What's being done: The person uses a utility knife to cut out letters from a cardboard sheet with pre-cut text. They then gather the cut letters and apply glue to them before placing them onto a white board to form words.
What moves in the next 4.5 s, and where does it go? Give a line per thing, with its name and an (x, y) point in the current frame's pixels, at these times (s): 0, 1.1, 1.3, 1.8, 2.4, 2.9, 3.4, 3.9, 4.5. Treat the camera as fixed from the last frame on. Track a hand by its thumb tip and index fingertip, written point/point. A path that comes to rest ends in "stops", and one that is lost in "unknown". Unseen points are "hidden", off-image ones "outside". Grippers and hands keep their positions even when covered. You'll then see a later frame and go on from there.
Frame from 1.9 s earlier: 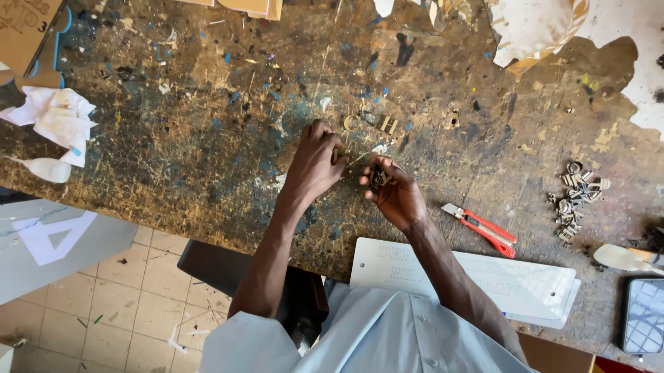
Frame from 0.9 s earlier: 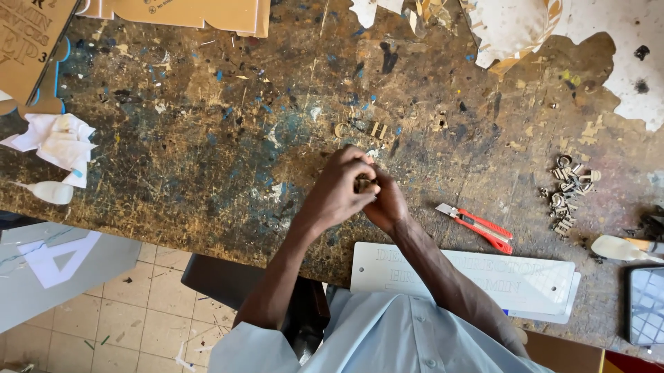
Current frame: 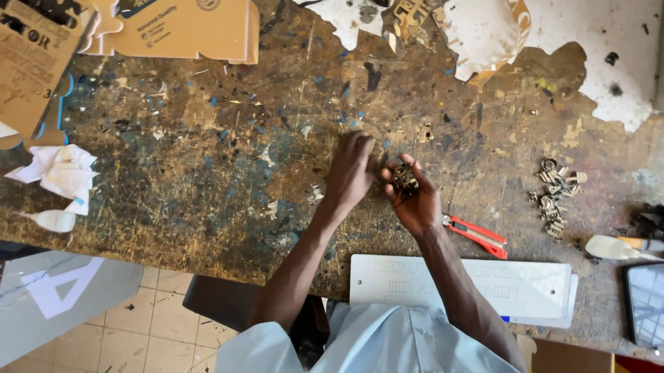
handful of dark and tan cut-out letters: (404, 178) (424, 189) (444, 200) (499, 208) (663, 226) outside outside outside outside
left hand: (377, 155)/(372, 141) (436, 199)/(446, 182) (457, 218)/(473, 197) (508, 173)/(517, 164) outside outside outside outside outside
right hand: (416, 164)/(401, 156) (446, 170)/(425, 161) (463, 177)/(442, 168) (532, 197)/(512, 186) outside outside outside outside outside

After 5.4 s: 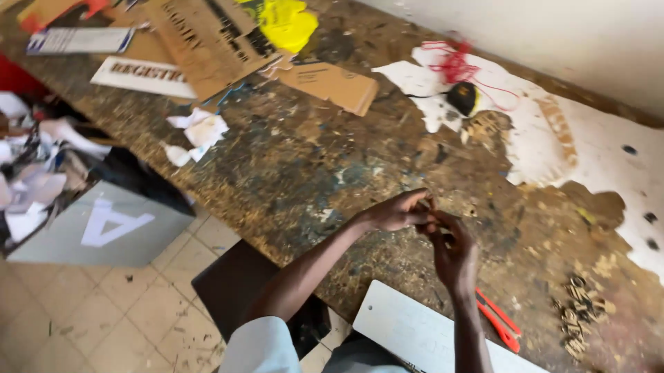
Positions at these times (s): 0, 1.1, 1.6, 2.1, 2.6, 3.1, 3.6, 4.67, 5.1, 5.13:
white sign board with outlined text: (441, 344) (441, 344) (441, 344) (441, 344) (441, 344) (441, 344) (393, 305) (393, 309) (397, 321) (397, 321)
left hand: (436, 216)/(440, 209) (540, 278)/(543, 273) (655, 264)/outside (574, 287)/(578, 289) (564, 371)/outside outside outside outside outside outside
right hand: (432, 224)/(434, 211) (545, 280)/(552, 275) (604, 304)/(633, 299) (561, 310)/(585, 291) outside outside outside outside outside outside

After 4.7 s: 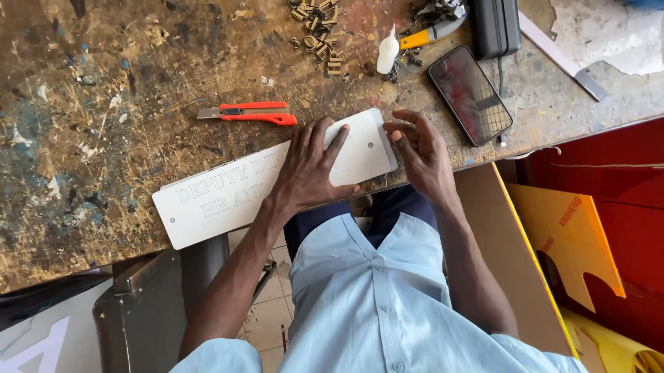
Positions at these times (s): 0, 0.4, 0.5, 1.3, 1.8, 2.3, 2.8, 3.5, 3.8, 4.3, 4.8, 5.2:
red utility knife: (250, 112) (250, 112) (250, 112) (250, 112) (250, 112) (250, 112) (250, 112) (241, 107) (280, 90) (557, 58) (539, 72) (539, 72)
white sign board with outlined text: (273, 178) (277, 178) (276, 179) (303, 148) stops
left hand: (361, 190)/(346, 129) (362, 185)/(352, 125) (362, 185)/(351, 125) (380, 167)/(385, 111) (396, 155)/(399, 123) (362, 167)/(363, 133) (245, 127)/(262, 103) (220, 137)/(208, 124) (269, 132)/(258, 119) (431, 117)/(434, 110) (418, 121)/(425, 112) (344, 72)/(329, 65)
right hand: (393, 133)/(393, 111) (391, 127)/(392, 108) (390, 127)/(392, 108) (383, 111)/(380, 97) (391, 128)/(396, 119) (379, 113)/(355, 106) (334, 122)/(324, 105) (267, 116)/(256, 93) (306, 101)/(298, 78) (546, 83)/(562, 76) (425, 90)/(433, 62) (376, 61)/(391, 28)

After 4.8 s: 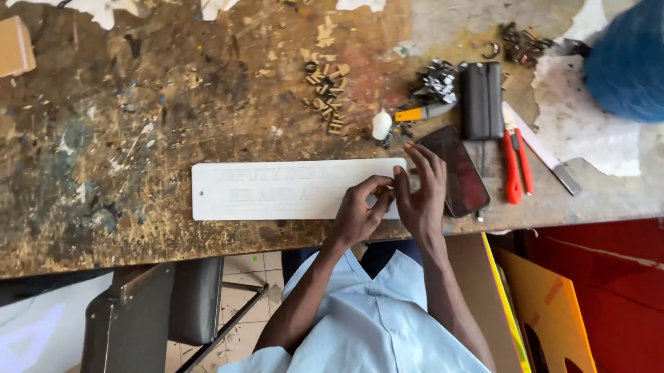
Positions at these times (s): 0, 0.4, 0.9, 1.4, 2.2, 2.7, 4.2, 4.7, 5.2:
white sign board with outlined text: (301, 190) (301, 190) (301, 190) (301, 190) (301, 190) (301, 190) (301, 191) (314, 186) (314, 182)
small white glue bottle: (382, 124) (381, 123) (367, 144) (326, 150) (302, 157) (312, 163) (385, 186) (403, 166) (382, 184)
tan cut-out letter H: hidden hidden hidden (285, 152) (244, 160) (256, 164) (193, 176) (205, 194) (209, 197)
left hand: (393, 191)/(400, 184) (335, 139)/(324, 130) (326, 139)/(318, 129) (290, 157)/(284, 140) (237, 168)/(248, 152) (247, 167)/(259, 153) (186, 181)/(193, 172) (202, 198)/(203, 189) (211, 206)/(211, 194)
right hand: (401, 166)/(408, 146) (367, 132)/(381, 108) (353, 146)/(361, 124) (297, 152)/(308, 138) (276, 162)/(286, 145) (283, 163)/(299, 142) (369, 170)/(376, 167) (387, 149)/(390, 148) (362, 171)/(369, 163)

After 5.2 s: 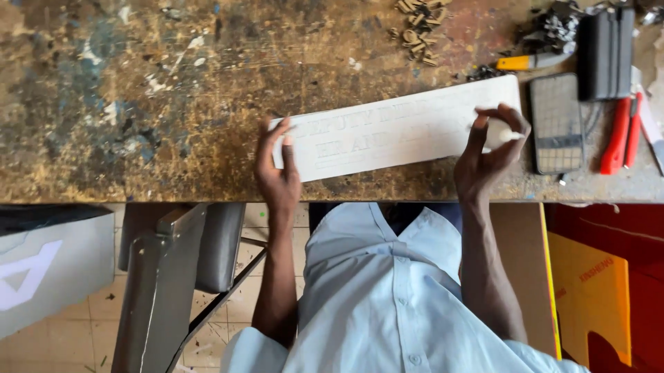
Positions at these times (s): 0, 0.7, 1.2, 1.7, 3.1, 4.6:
small white glue bottle: (499, 134) (446, 150) (445, 147) (445, 137) (440, 156) (402, 159)
tan cut-out letter H: (287, 128) (323, 149) (321, 147) (316, 143) (308, 157) (325, 157)
left hand: (287, 140)/(291, 125) (329, 156)/(316, 133) (321, 156)/(315, 145) (316, 151)/(309, 142) (308, 166)/(300, 154) (326, 168)/(320, 153)
right hand: (483, 116)/(496, 106) (429, 138)/(441, 129) (424, 138)/(449, 136) (432, 144)/(465, 104) (431, 162)/(444, 127) (393, 166)/(404, 134)

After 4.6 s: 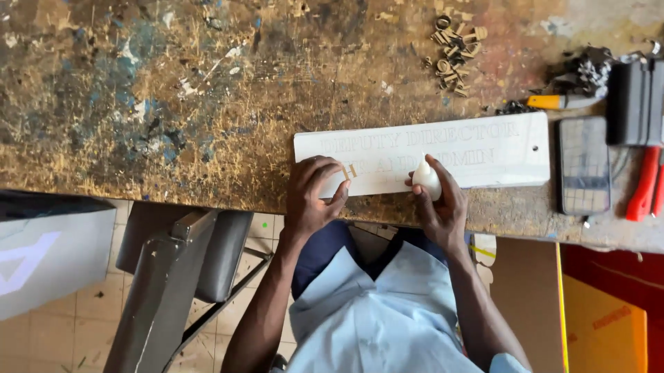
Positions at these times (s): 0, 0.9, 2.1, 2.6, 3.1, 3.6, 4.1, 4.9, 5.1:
small white glue bottle: (426, 180) (420, 175) (449, 133) (418, 144) (401, 155) (403, 150) (397, 154) stops
tan cut-out letter H: (349, 172) (351, 164) (294, 109) (336, 119) (323, 120) (317, 129) stops
left hand: (348, 183)/(343, 168) (349, 173)/(345, 160) (302, 123)/(297, 112) (329, 134)/(324, 113) (322, 133)/(318, 114) (313, 143)/(307, 125) (319, 145)/(313, 129) stops
right hand: (418, 187)/(430, 156) (411, 181)/(416, 157) (449, 134)/(456, 115) (406, 150)/(426, 130) (385, 160)/(396, 145) (392, 156)/(400, 144) (389, 156)/(394, 147) (383, 160)/(394, 148) (384, 160)/(394, 148)

